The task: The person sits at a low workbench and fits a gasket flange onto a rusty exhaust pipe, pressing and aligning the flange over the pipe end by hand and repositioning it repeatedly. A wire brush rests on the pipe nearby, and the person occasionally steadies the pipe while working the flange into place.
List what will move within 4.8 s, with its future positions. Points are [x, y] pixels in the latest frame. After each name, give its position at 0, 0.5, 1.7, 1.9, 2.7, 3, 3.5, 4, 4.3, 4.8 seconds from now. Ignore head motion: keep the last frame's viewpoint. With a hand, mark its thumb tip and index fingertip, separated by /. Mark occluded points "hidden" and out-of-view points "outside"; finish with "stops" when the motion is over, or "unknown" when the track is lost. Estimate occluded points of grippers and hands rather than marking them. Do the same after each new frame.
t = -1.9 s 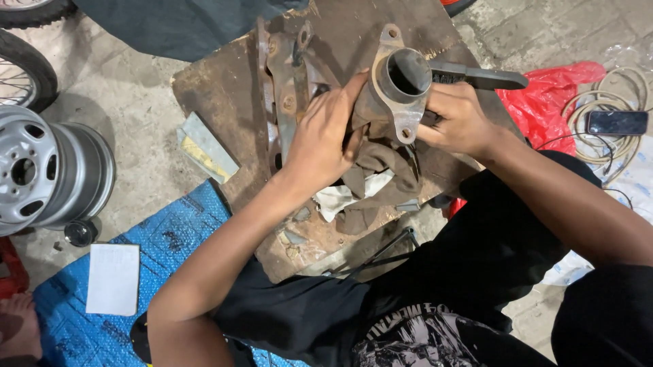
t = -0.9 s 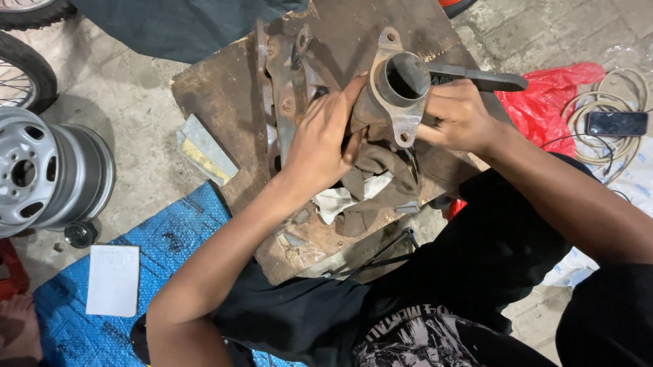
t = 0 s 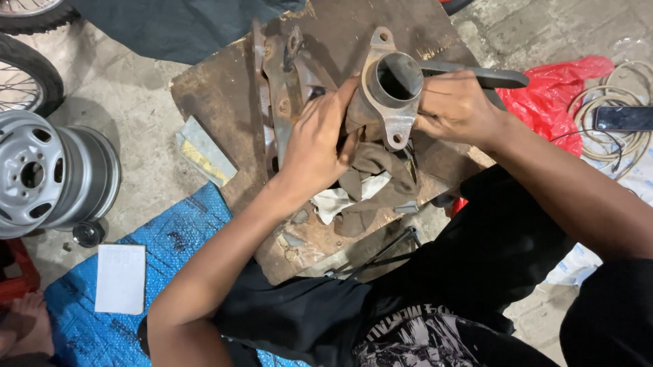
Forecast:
left hand: [352, 123]/[354, 75] [348, 133]/[354, 78] [349, 128]/[352, 73] [346, 130]/[354, 76] [355, 124]/[357, 76] [351, 124]/[354, 77] [352, 131]/[356, 78] [348, 134]/[355, 79] [356, 124]/[357, 75] [377, 165]/[374, 130]
right hand: [398, 114]/[426, 117] [401, 133]/[403, 88] [404, 125]/[411, 101] [405, 123]/[412, 104] [393, 126]/[423, 106] [391, 132]/[417, 110] [405, 121]/[402, 103] [429, 119]/[449, 111] [404, 129]/[431, 113] [403, 143]/[405, 143]

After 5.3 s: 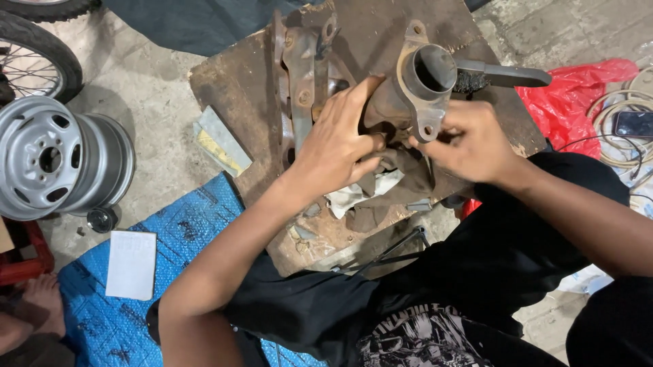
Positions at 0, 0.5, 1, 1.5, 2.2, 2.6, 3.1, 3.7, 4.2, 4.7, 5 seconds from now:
left hand: [385, 153]/[378, 141] [381, 141]/[376, 135] [391, 166]/[375, 139] [390, 161]/[377, 135] [376, 139]/[374, 141] [384, 148]/[376, 139] [391, 150]/[377, 137] [381, 139]/[375, 141] stops
right hand: [414, 140]/[424, 140] [410, 164]/[413, 160] [397, 165]/[394, 162] [401, 152]/[403, 150] [400, 150]/[398, 148] [404, 148]/[405, 148] [404, 153]/[400, 157] [409, 165]/[403, 152] [421, 160]/[417, 158] [424, 162]/[420, 161] [426, 161]/[419, 157]

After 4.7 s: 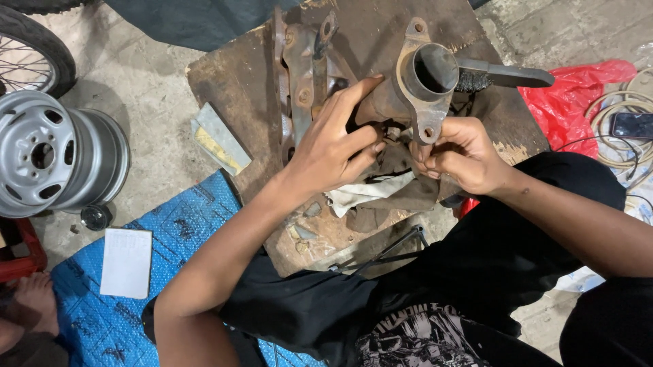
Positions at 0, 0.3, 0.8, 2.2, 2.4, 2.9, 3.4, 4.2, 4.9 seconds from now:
left hand: [382, 137]/[375, 141] [382, 137]/[376, 140] [383, 138]/[375, 141] [381, 138]/[375, 143] [381, 137]/[373, 144] [382, 139]/[372, 145] [381, 137]/[370, 145] [394, 159]/[385, 145] [388, 149]/[381, 154]
right hand: [427, 162]/[423, 160] [429, 161]/[422, 157] [426, 167]/[423, 171] [423, 165]/[418, 167] [422, 163]/[418, 166] [422, 160]/[416, 163] [416, 169]/[408, 163] [411, 159]/[423, 164] [399, 156]/[400, 168]

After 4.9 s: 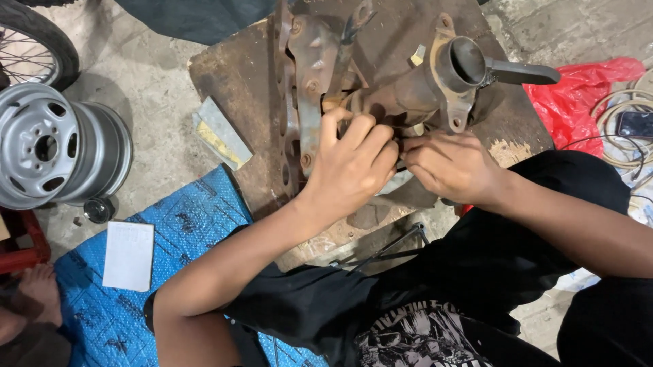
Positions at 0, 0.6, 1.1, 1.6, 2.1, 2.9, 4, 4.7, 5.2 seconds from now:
small gray sandpaper piece: [401, 155] [399, 163] [394, 170] [394, 161] hidden hidden hidden [412, 162] [402, 146]
left hand: [394, 145]/[387, 150] [384, 150]/[383, 160] [377, 152]/[376, 166] [387, 147]/[377, 149] [395, 149]/[370, 148] [406, 158]/[400, 150] [390, 143]/[386, 142] [369, 140]/[369, 135] [384, 161]/[389, 148]
right hand: [404, 153]/[405, 165] [398, 168]/[405, 173] [398, 164]/[409, 177] [401, 160]/[408, 152] [400, 192]/[396, 189] [395, 191]/[392, 179] [380, 222]/[382, 211] [420, 167]/[423, 161] [412, 161]/[419, 147]

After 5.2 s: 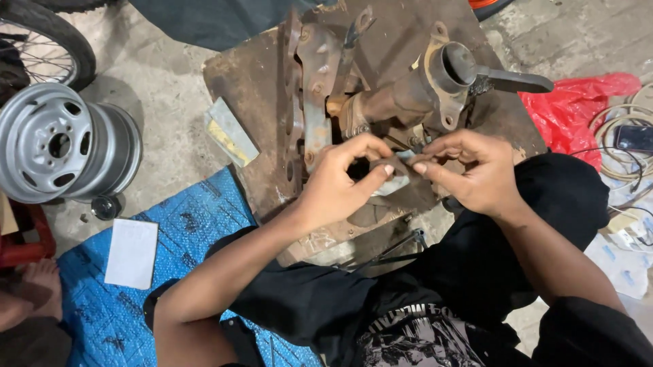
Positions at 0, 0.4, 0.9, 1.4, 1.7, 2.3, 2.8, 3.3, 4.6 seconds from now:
small gray sandpaper piece: [406, 155] [407, 153] [414, 163] [407, 164] [406, 159] [427, 125] [423, 139] [424, 135] hidden
left hand: [389, 169]/[394, 156] [402, 173]/[406, 181] [396, 162]/[412, 156] [389, 172]/[399, 172] [385, 169]/[401, 171] [380, 142]/[387, 132] [376, 126]/[384, 118] [370, 120]/[371, 132] [365, 128]/[378, 78]
right hand: [415, 169]/[423, 156] [413, 165]/[417, 159] [414, 171]/[419, 169] [407, 173]/[409, 176] [409, 171]/[408, 172] [436, 117]/[451, 125] [424, 124]/[432, 132] [417, 122]/[426, 134] [446, 86]/[440, 78]

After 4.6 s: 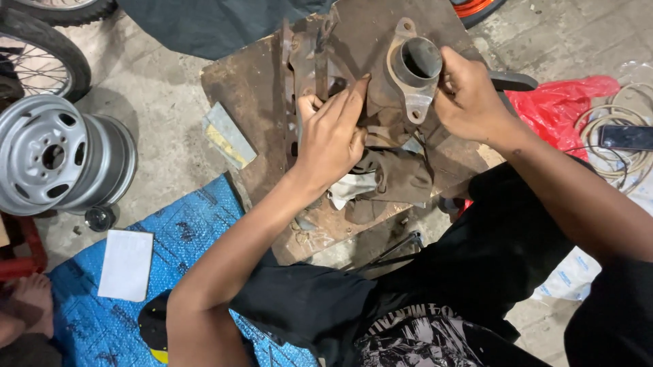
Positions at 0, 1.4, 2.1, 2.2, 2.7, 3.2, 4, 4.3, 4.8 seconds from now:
rusty exhaust manifold with flanged pipe: [375, 94] [365, 108] stops
left hand: [354, 126]/[364, 76] [341, 128]/[367, 86] [342, 122]/[369, 88] [338, 120]/[366, 89] [341, 123]/[370, 87] [342, 120]/[370, 88] [342, 124]/[371, 89] [342, 122]/[369, 86] [341, 126]/[369, 94]
right hand: [429, 85]/[424, 77] [417, 110]/[418, 106] [398, 132]/[406, 138] [399, 126]/[410, 133] [403, 126]/[416, 135] [401, 129]/[416, 136] [399, 127]/[411, 139] [390, 135]/[409, 141] [390, 137]/[408, 144]

